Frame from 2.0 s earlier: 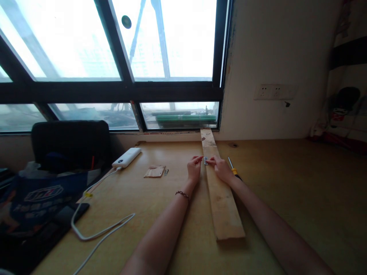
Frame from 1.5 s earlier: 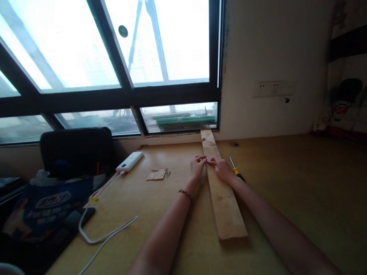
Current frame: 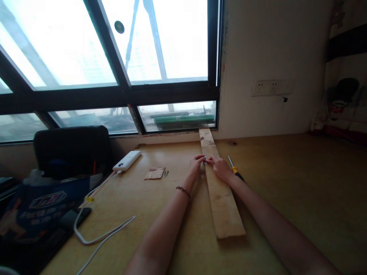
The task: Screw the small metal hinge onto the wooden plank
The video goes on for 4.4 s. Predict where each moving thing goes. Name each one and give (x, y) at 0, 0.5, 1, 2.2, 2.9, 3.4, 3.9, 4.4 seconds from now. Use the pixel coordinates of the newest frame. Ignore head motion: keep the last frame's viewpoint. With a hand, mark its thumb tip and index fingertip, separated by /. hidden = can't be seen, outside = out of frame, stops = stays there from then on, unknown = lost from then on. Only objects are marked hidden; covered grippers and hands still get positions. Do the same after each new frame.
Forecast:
small metal hinge: (205, 160) (205, 161) hidden (204, 162) (205, 161) (203, 162) (203, 164) (153, 170)
left hand: (206, 158)/(205, 157) (206, 158)/(206, 156) (206, 156)/(206, 155) (172, 170)/(172, 171) (180, 169)/(179, 164) (198, 169)/(200, 164) (202, 172)/(202, 163) (154, 174)/(154, 166)
right hand: (214, 163)/(209, 162) (214, 163)/(209, 162) (212, 163)/(209, 162) (213, 164)/(208, 164) (214, 164)/(208, 163) (211, 164)/(204, 162) (211, 166)/(203, 166) (230, 176)/(218, 172)

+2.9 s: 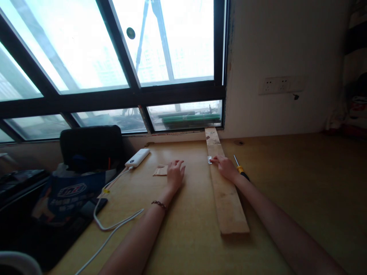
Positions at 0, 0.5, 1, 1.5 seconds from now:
small metal hinge: (210, 160) (208, 160) (209, 162) (161, 167)
left hand: (186, 167)/(185, 162) (203, 167)/(206, 163) (208, 170)/(207, 161) (162, 170)/(162, 163)
right hand: (219, 163)/(213, 162) (217, 162)/(210, 160) (216, 165)/(208, 164) (235, 175)/(222, 171)

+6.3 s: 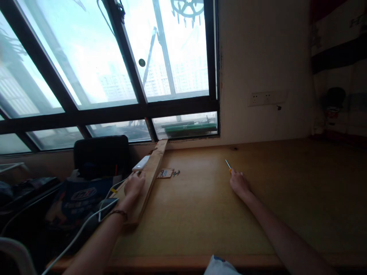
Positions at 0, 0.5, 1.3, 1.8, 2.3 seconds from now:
yellow and black screwdriver: (232, 170) (209, 172) (185, 174) (181, 176) (180, 176)
right hand: (235, 177)/(231, 173) (211, 183)/(212, 171) (209, 187)/(211, 173) stops

